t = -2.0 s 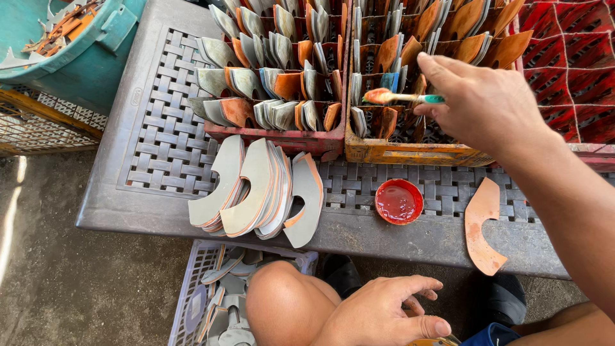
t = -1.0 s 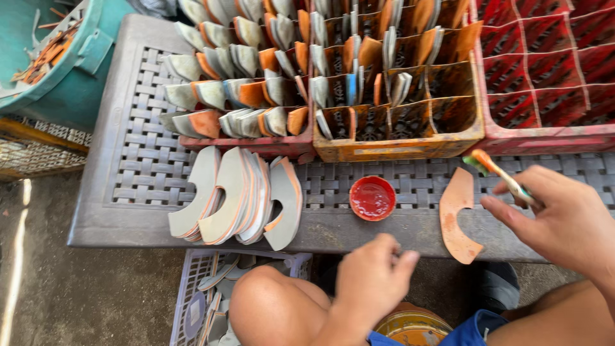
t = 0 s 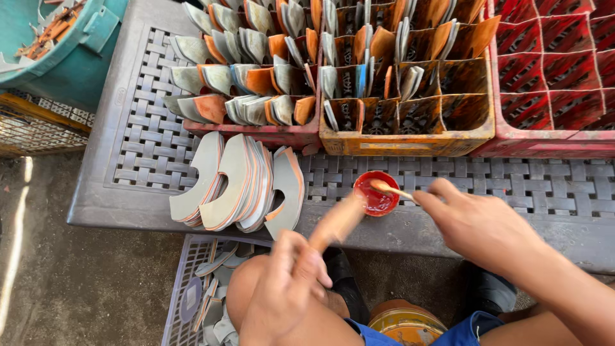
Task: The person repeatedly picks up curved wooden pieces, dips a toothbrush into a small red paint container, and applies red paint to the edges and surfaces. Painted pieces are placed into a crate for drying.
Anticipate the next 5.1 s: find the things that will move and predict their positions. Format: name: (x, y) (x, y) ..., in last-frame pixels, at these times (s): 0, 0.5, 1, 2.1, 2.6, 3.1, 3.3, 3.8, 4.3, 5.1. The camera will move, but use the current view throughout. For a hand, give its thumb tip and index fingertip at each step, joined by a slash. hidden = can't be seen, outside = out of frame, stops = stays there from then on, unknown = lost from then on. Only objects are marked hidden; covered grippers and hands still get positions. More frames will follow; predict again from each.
green and white toothbrush: (402, 194) (379, 209) (380, 219) (390, 195) (370, 224) (421, 164) (424, 173) (397, 233) (377, 242) (388, 223)
curved orange piece: (330, 231) (289, 216) (289, 214) (358, 200) (358, 200) (358, 203) (358, 203) (351, 206) (361, 214) (361, 219)
left hand: (317, 255)/(314, 257) (292, 239)/(292, 238) (298, 239)/(292, 230) (365, 231)/(364, 229) (361, 238)/(360, 233) (359, 245)/(357, 237) (356, 243)/(355, 237) (353, 241)/(351, 236) (321, 255)/(351, 237) (315, 274)/(354, 241)
right hand: (441, 220)/(420, 194) (416, 222)/(400, 203) (404, 246)/(398, 222) (412, 219)/(403, 195) (401, 243)/(384, 214) (434, 197)/(429, 172) (447, 200)/(439, 174) (437, 242)/(409, 215) (419, 253)/(390, 227) (420, 251)/(391, 225)

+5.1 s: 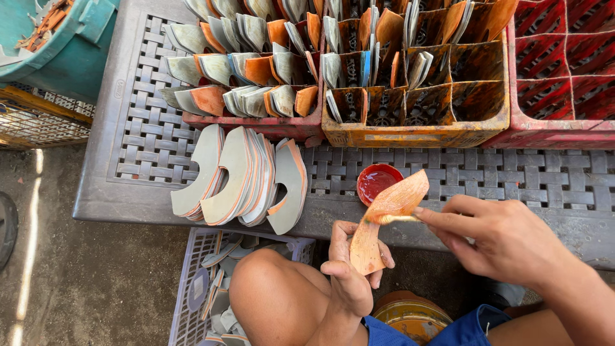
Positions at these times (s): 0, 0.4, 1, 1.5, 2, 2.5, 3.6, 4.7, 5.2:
green and white toothbrush: (404, 218) (387, 233) (417, 186) (426, 167) (405, 191) (399, 215) (442, 178) (413, 196) (395, 226)
curved orange piece: (376, 214) (375, 215) (364, 207) (338, 203) (329, 198) (335, 171) (390, 201) (380, 199) (375, 194)
left hand: (327, 269)/(368, 235) (323, 265)/(364, 236) (322, 245)/(357, 226) (306, 247)/(329, 228) (297, 253)/(328, 226) (334, 215)/(315, 197) (376, 237)/(358, 220) (386, 245)/(352, 214) (374, 229)/(339, 190)
right hand: (438, 248)/(406, 220) (435, 252)/(407, 225) (430, 219)/(426, 193) (446, 196)/(448, 169) (418, 201)/(435, 198) (420, 218)/(427, 229) (464, 194)/(458, 176) (441, 219)/(433, 202) (422, 239)/(412, 221)

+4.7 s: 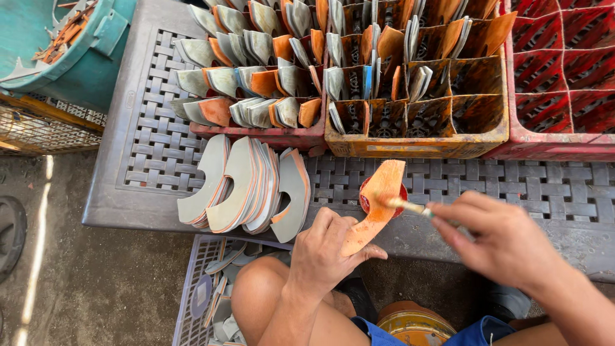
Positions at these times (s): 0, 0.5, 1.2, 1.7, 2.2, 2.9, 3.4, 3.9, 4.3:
green and white toothbrush: (413, 207) (395, 237) (407, 224) (416, 219) (413, 208) (391, 275) (445, 212) (460, 186) (440, 183)
curved orange piece: (381, 210) (375, 205) (377, 203) (381, 203) (387, 212) (410, 232) (404, 219) (395, 228) (396, 238)
left hand: (386, 256)/(352, 224) (374, 240)/(340, 200) (384, 243)/(339, 198) (380, 239)/(349, 219) (384, 243)/(352, 228) (369, 249)/(376, 231) (426, 269)/(418, 219) (408, 268)/(416, 231) (409, 288)/(422, 252)
right hand: (442, 230)/(433, 213) (422, 250)/(412, 232) (425, 245)/(415, 229) (441, 232)/(436, 212) (442, 219)/(437, 200) (427, 278)/(417, 259) (405, 257)/(426, 235) (446, 227)/(461, 199) (452, 201)/(455, 186)

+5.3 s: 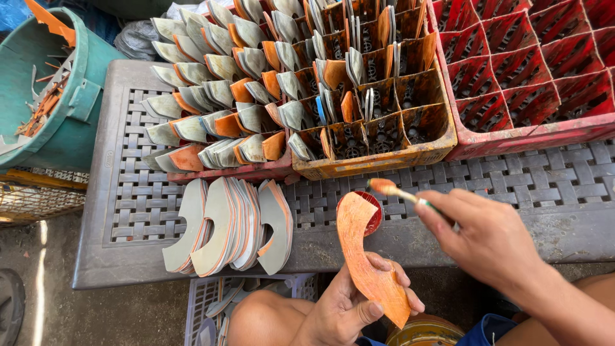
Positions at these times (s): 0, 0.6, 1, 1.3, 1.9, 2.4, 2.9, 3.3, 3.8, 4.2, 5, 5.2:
green and white toothbrush: (409, 197) (426, 200) (418, 214) (418, 213) (429, 194) (444, 189) (411, 211) (433, 189) (421, 229) (415, 215) (409, 201) (395, 225)
curved orange piece: (357, 257) (387, 235) (390, 245) (395, 252) (405, 267) (400, 243) (383, 233) (384, 232) (387, 241) (387, 238) (381, 235) (368, 230)
left hand: (377, 310)/(385, 265) (375, 272)/(362, 240) (391, 288)/(363, 256) (395, 292)/(377, 259) (386, 292)/(392, 284) (394, 284)/(386, 247) (359, 258)/(357, 233) (358, 261)/(356, 236) (351, 263)/(360, 240) (360, 264)/(360, 241) (356, 263)/(354, 237) (351, 260)/(346, 232)
right hand: (415, 214)/(418, 199) (449, 220)/(450, 196) (439, 223)/(446, 210) (433, 223)/(443, 211) (426, 241)/(388, 213) (411, 241)/(399, 202) (453, 231)/(435, 211) (466, 207)/(454, 194) (453, 230)/(440, 215) (440, 229)/(438, 215) (431, 217)/(427, 197) (416, 245)/(414, 226)

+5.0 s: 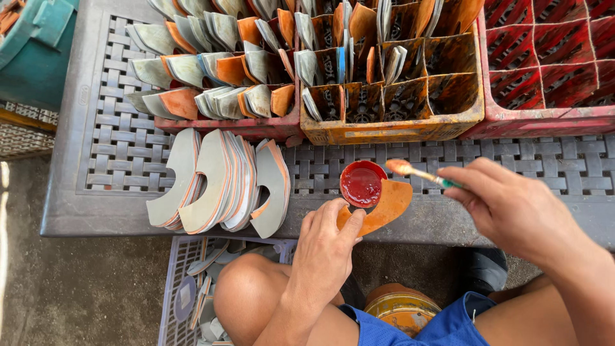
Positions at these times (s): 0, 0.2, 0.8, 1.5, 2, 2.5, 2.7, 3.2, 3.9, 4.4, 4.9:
green and white toothbrush: (425, 175) (404, 199) (436, 217) (385, 319) (474, 46) (421, 47) (419, 52) (424, 66) (417, 66) (476, 62) (526, 131)
curved orange piece: (388, 209) (374, 202) (374, 200) (378, 228) (469, 19) (447, 42) (449, 39) (438, 46) (431, 49) (430, 59) (430, 59)
curved piece with gray and orange sides: (276, 188) (276, 188) (276, 188) (276, 188) (276, 188) (276, 188) (276, 188) (276, 188) (276, 188) (276, 188) (272, 176)
left hand: (358, 236)/(360, 209) (353, 232)/(351, 203) (369, 241)/(360, 209) (347, 235)/(385, 218) (387, 253)/(408, 237) (396, 251)/(409, 239) (398, 254)/(409, 241) (403, 260)/(409, 244) (404, 264)/(407, 245) (349, 218)/(333, 201) (286, 203)/(270, 190)
right hand: (447, 193)/(445, 172) (426, 222)/(425, 202) (429, 232)/(430, 179) (413, 281)/(385, 266) (468, 55)/outside (444, 60)/(443, 16) (452, 63)/(447, 19) (457, 73)/(448, 28) (442, 77)/(443, 32) (455, 97)/(530, 1) (492, 141)/(541, 67)

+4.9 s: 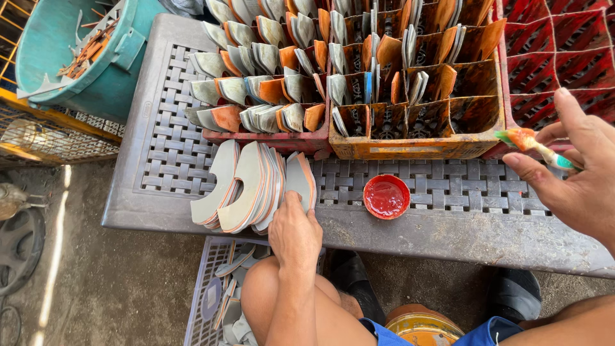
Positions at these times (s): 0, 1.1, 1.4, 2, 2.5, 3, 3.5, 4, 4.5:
green and white toothbrush: (543, 151) (451, 197) (492, 179) (493, 180) (441, 217) (448, 215) (437, 200) (395, 202) (411, 185)
curved piece with gray and orange sides: (300, 185) (389, 224) (432, 212) (436, 229) (455, 191) stops
bunch of curved gray pieces: (307, 183) (375, 216) (367, 235) (373, 237) (419, 244) (419, 243) (368, 232) (304, 187) (304, 197)
left hand: (311, 210)/(297, 197) (362, 255)/(356, 243) (355, 245)/(365, 242) (382, 254)/(373, 252) (416, 278)/(414, 263) (420, 276)/(414, 257) (378, 258)/(372, 265) (306, 219)/(319, 210) (287, 224)/(300, 212)
right hand: (510, 159)/(555, 93) (423, 232)/(422, 213) (453, 202)/(449, 214) (461, 210)/(470, 191) (421, 247)/(418, 201) (427, 244)/(425, 199) (444, 223)/(464, 189) (428, 218)/(424, 207) (433, 210)/(438, 197)

